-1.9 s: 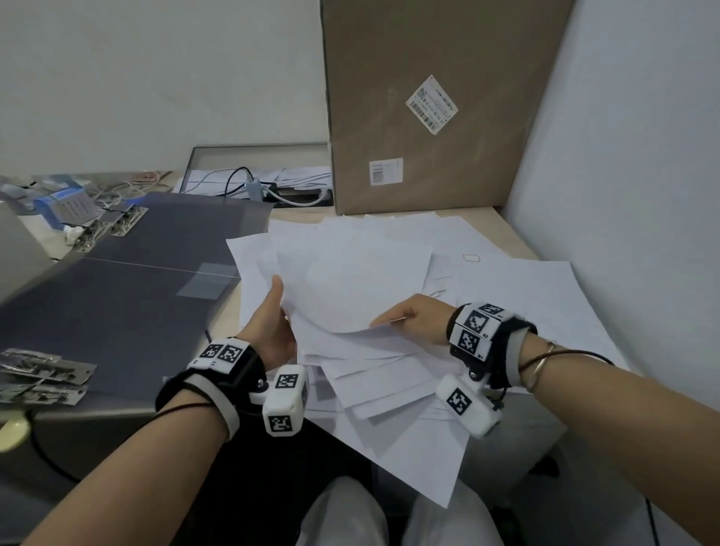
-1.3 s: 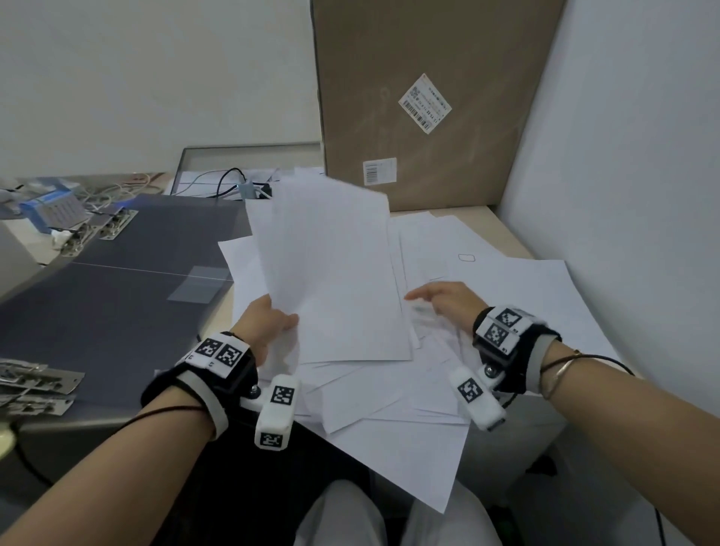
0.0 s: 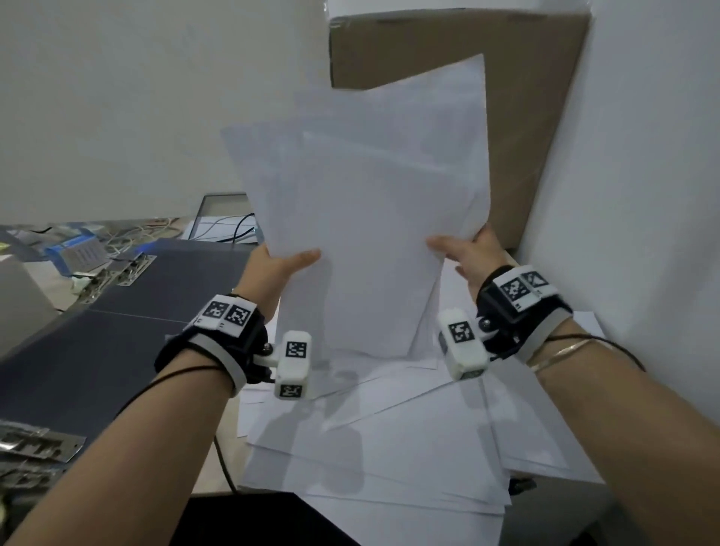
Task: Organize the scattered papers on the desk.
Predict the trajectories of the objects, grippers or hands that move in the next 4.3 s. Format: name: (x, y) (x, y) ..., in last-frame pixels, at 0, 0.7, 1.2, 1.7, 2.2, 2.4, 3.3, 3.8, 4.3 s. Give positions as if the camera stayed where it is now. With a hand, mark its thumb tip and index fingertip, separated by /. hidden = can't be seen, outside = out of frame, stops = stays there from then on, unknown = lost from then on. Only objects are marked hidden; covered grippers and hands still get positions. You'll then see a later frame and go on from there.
stack of white paper sheets: (369, 214) (364, 246) (368, 341) (350, 331) (351, 281) (349, 282) (344, 274) (353, 283) (355, 277)
left hand: (319, 255)/(311, 240) (318, 297)/(304, 298) (298, 330)/(321, 348) (306, 366)/(308, 351) (328, 331)/(325, 307) (323, 327)/(320, 309) (299, 261)/(303, 260) (324, 335)/(321, 322) (331, 333)/(327, 325)
right hand: (427, 235)/(451, 215) (479, 239)/(471, 241) (470, 330)/(434, 313) (446, 363)/(426, 341) (397, 327)/(402, 311) (387, 345)/(393, 327) (384, 306)/(390, 290) (402, 362)/(395, 342) (420, 356)/(413, 345)

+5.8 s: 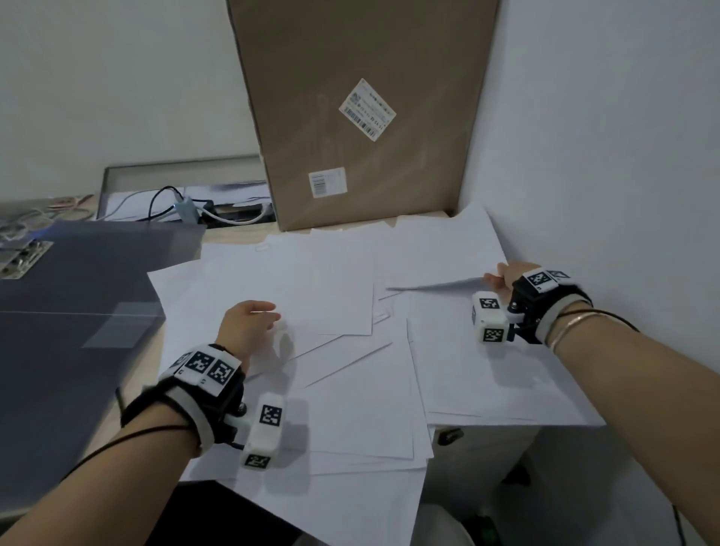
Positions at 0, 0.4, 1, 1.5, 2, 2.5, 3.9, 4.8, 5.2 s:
stack of white paper sheets: (309, 298) (309, 298) (269, 295) (272, 297) (276, 299) (283, 301) (264, 362) (296, 272) (294, 325)
left hand: (271, 317)/(274, 309) (220, 337)/(184, 326) (205, 327)/(175, 323) (225, 322)/(205, 303) (231, 331)/(207, 327) (243, 321)/(225, 338) (205, 427)/(204, 422) (193, 343)/(229, 352) (215, 380)/(226, 362)
right hand: (504, 259)/(501, 270) (399, 302)/(402, 278) (286, 367)/(291, 329) (317, 352)/(324, 319) (323, 328)/(339, 304) (330, 334)/(334, 314) (318, 381)/(343, 382) (357, 335)/(361, 311) (357, 376)/(348, 353)

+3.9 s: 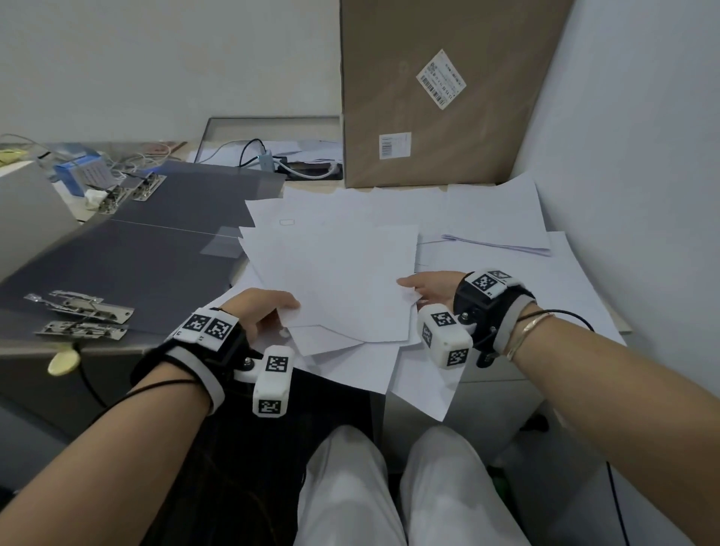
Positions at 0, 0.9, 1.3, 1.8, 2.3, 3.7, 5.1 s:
stack of white paper sheets: (335, 284) (370, 212) (361, 258) (363, 280) (349, 282) (348, 161) (352, 184)
left hand: (300, 314)/(294, 315) (304, 243)/(324, 258) (308, 281)/(315, 271) (286, 294)/(286, 294) (307, 290)/(297, 288) (311, 171)/(308, 155) (331, 222)/(324, 214)
right hand: (389, 291)/(410, 293) (423, 260)/(426, 244) (420, 293)/(414, 275) (437, 284)/(446, 289) (393, 287)/(406, 268) (391, 158)/(391, 140) (382, 224)/(385, 219)

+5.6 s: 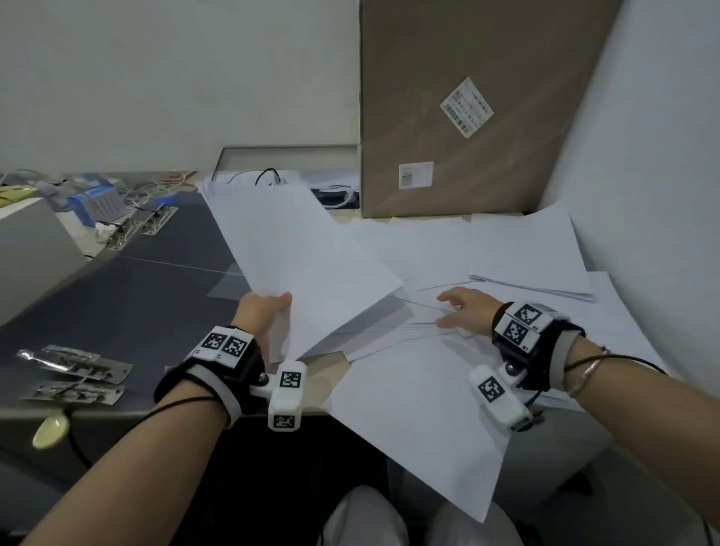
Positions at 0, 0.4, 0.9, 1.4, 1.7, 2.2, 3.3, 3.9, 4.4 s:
stack of white paper sheets: (298, 261) (287, 278) (258, 266) (191, 246) (289, 288) (316, 296) (322, 281) (356, 305) (349, 315)
left hand: (288, 295)/(281, 295) (280, 313)/(271, 313) (258, 301)/(248, 299) (217, 287)/(207, 287) (278, 314)/(280, 306) (318, 305)/(340, 323) (301, 329)/(303, 316) (318, 338)/(316, 328) (325, 344)/(322, 345)
right hand: (435, 322)/(438, 300) (406, 345)/(414, 299) (410, 321)/(404, 312) (433, 266)/(432, 276) (404, 246)/(407, 253) (332, 364)/(325, 339) (420, 293)/(429, 299) (483, 277)/(485, 280) (409, 268)/(403, 263)

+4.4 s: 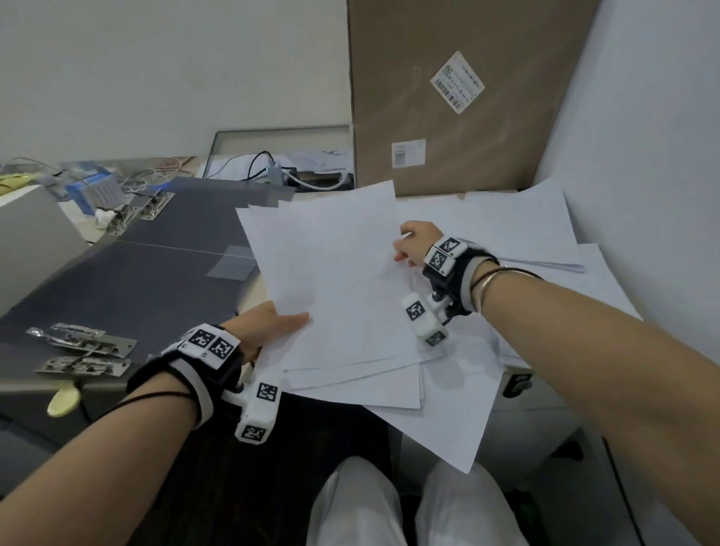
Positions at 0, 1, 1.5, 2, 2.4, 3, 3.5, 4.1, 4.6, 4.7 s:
stack of white paper sheets: (341, 290) (357, 294) (366, 316) (339, 265) (340, 191) (332, 209) (324, 204) (473, 204) (484, 225) (480, 224)
white paper sheet: (452, 405) (452, 405) (452, 405) (452, 405) (452, 405) (452, 405) (452, 405) (452, 405) (439, 369) (425, 369)
left hand: (317, 317)/(316, 320) (326, 319)/(326, 323) (315, 305)/(314, 319) (292, 295)/(294, 275) (309, 239)/(303, 226) (314, 269)/(310, 257) (310, 268)/(300, 263) (390, 278)/(383, 260) (449, 322)/(436, 272) (440, 323)/(431, 273)
right hand: (399, 244)/(394, 239) (412, 219)/(412, 210) (436, 262)/(446, 263) (391, 261)/(400, 261) (382, 224)/(379, 208) (371, 278)/(374, 264) (385, 284)/(383, 271) (511, 273)/(513, 275) (511, 281)/(514, 266) (500, 279)/(503, 285)

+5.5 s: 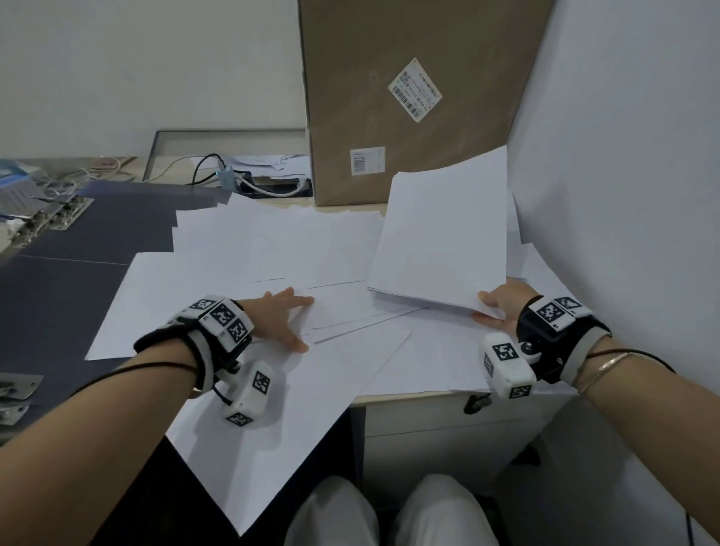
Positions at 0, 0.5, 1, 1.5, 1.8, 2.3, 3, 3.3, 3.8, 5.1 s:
stack of white paper sheets: (443, 236) (439, 230) (475, 238) (470, 248) stops
bunch of loose white sheets: (253, 270) (278, 264) (278, 264) (278, 264) (284, 282) (295, 278) (290, 272) (288, 265) (274, 264) (254, 284)
white paper sheet: (281, 417) (270, 420) (270, 420) (270, 420) (272, 417) (264, 414) (260, 415) (260, 414) (267, 413) (318, 418)
left hand: (308, 343)/(309, 295) (326, 288)/(313, 270) (344, 291)/(337, 279) (235, 296)/(210, 277) (262, 316)/(215, 299) (274, 299)/(253, 283) (219, 271)/(197, 284) (233, 268)/(217, 285) (231, 290)/(225, 285) (230, 320)/(233, 316)
right hand: (472, 287)/(480, 292) (479, 285)/(480, 272) (517, 275)/(517, 269) (469, 271)/(483, 250) (365, 331)/(379, 299) (343, 335)/(340, 309) (361, 324)/(366, 293) (344, 328)/(344, 287) (331, 325)/(336, 289) (356, 264)/(372, 275)

